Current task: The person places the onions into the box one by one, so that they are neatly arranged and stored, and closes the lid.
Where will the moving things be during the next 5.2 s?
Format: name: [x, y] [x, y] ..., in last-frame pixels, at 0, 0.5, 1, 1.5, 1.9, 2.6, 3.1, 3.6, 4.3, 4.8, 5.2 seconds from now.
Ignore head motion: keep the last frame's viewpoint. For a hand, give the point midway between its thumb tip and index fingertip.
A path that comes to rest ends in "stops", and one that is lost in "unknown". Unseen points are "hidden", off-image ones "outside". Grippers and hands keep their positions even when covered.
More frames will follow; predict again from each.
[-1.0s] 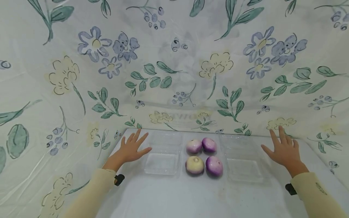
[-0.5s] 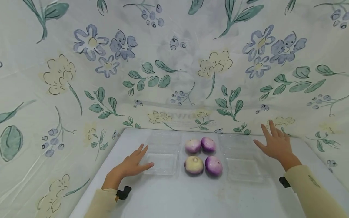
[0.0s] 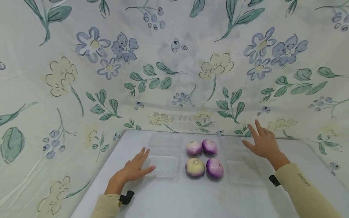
pale purple onion: [194, 148] [194, 148] [194, 148] [194, 148] [194, 148] [194, 148] [192, 149] [193, 148] [196, 141] [197, 143] [191, 143]
right hand: [236, 133] [220, 132] [205, 133] [199, 135] [193, 137] [184, 141] [181, 145] [181, 147] [183, 140] [183, 143] [178, 144]

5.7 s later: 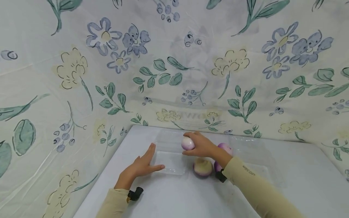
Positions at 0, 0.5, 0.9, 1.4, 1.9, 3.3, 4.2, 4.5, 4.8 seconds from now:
pale purple onion: [189, 143] [179, 144] [171, 147] [165, 152] [162, 154] [165, 153] [169, 155] stops
right hand: [174, 143] [165, 144] [158, 147] [153, 150] [151, 153] [156, 148] [166, 146] [170, 148] [176, 149]

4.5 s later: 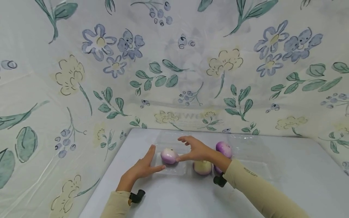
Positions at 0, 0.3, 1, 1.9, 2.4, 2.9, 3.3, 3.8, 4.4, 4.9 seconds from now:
yellowish onion: [202, 167] [202, 167] [202, 167] [202, 167] [201, 165] [200, 164] [199, 164] [199, 161] [197, 154] [191, 151]
right hand: [168, 148] [175, 150] [181, 152] [185, 157] [184, 159] [184, 162] [185, 163] [186, 163] [184, 153] [179, 150]

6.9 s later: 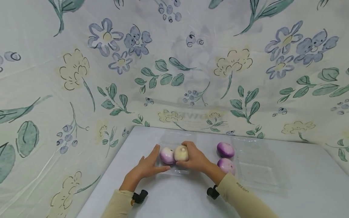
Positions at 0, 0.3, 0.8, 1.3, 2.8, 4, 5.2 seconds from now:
right hand: [171, 153] [169, 155] [170, 156] [169, 157] [176, 143] [186, 139] [186, 140]

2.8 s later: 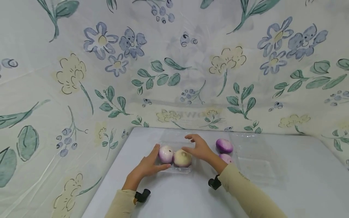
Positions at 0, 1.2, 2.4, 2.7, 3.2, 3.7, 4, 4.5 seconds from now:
right hand: [175, 142] [185, 138] [184, 139] [185, 141] [184, 145] [183, 142] [185, 143] [188, 143]

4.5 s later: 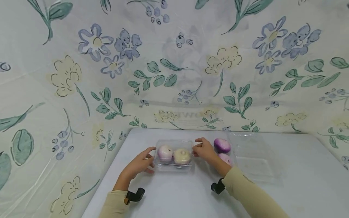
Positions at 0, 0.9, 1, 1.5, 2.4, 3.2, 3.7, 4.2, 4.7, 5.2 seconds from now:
pale purple onion: [165, 153] [170, 152] [170, 152] [171, 151] [173, 150] [173, 147] [172, 144] stops
yellowish onion: [182, 156] [185, 157] [186, 156] [187, 155] [188, 155] [188, 150] stops
clear plastic clamshell box: [174, 157] [178, 156] [178, 155] [179, 154] [180, 154] [181, 151] [180, 147] stops
left hand: [147, 153] [151, 152] [151, 152] [152, 152] [150, 149] [161, 148] [162, 144] [158, 142] [145, 139] unknown
right hand: [185, 144] [187, 155] [187, 155] [187, 155] [191, 153] [181, 148] [181, 144] [184, 141] [211, 138] [240, 140]

